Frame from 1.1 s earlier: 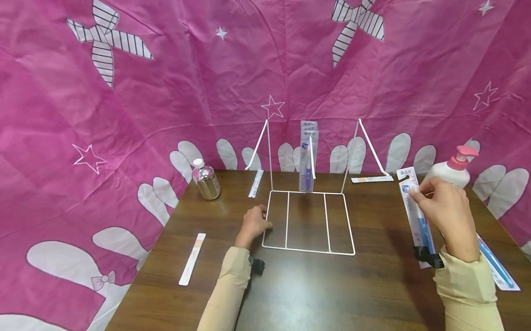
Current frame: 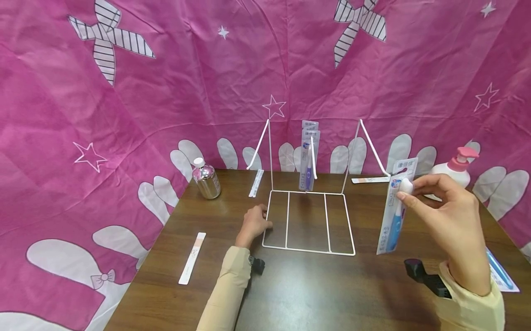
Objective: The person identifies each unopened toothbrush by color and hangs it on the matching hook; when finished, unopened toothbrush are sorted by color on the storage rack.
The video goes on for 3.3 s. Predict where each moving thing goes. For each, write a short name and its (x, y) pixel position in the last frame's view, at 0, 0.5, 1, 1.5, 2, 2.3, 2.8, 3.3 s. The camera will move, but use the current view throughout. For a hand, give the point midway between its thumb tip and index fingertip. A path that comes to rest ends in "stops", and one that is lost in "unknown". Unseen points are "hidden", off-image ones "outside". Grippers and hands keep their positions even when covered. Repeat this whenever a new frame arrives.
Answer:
packaged blue toothbrush: (396, 208) (386, 208) (378, 203) (369, 182) (363, 162) (361, 157) (359, 155) (357, 155)
right hand: (406, 192) (394, 193) (384, 189) (376, 171) (368, 150) (365, 143) (362, 138) (362, 137)

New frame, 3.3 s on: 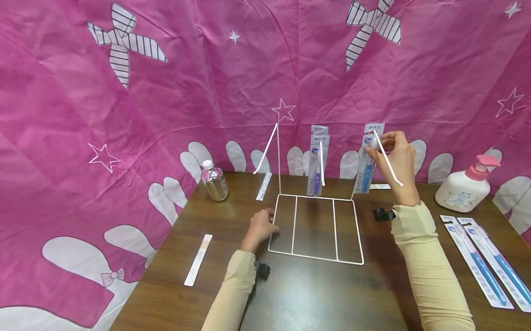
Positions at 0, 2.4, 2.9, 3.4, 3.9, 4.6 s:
packaged blue toothbrush: (475, 260) hidden hidden hidden (462, 242) (442, 222)

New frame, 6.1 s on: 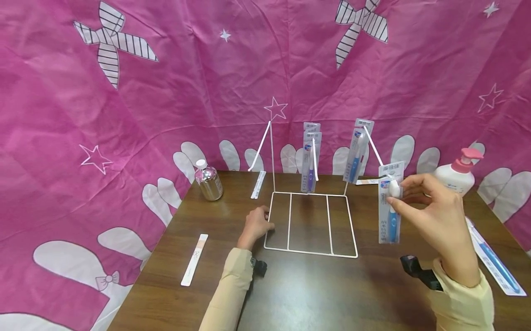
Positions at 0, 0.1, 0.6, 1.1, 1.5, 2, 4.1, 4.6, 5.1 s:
packaged blue toothbrush: (391, 204) (388, 202) (375, 181) (367, 166) (365, 161) (361, 159) (357, 155) stops
packaged blue toothbrush: (487, 252) (487, 252) (487, 252) (487, 252) (487, 252) (487, 252) hidden hidden (476, 234)
right hand: (395, 195) (392, 193) (378, 172) (370, 154) (367, 147) (366, 147) unknown

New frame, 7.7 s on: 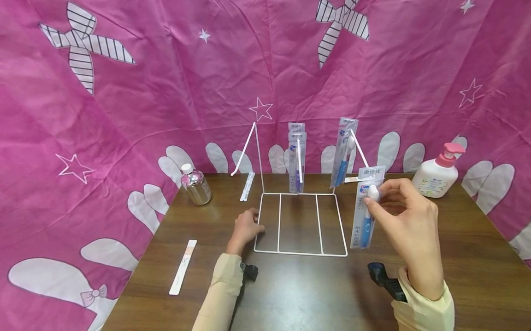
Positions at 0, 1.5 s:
packaged blue toothbrush: (366, 209) (352, 172)
right hand: (373, 197) (355, 159)

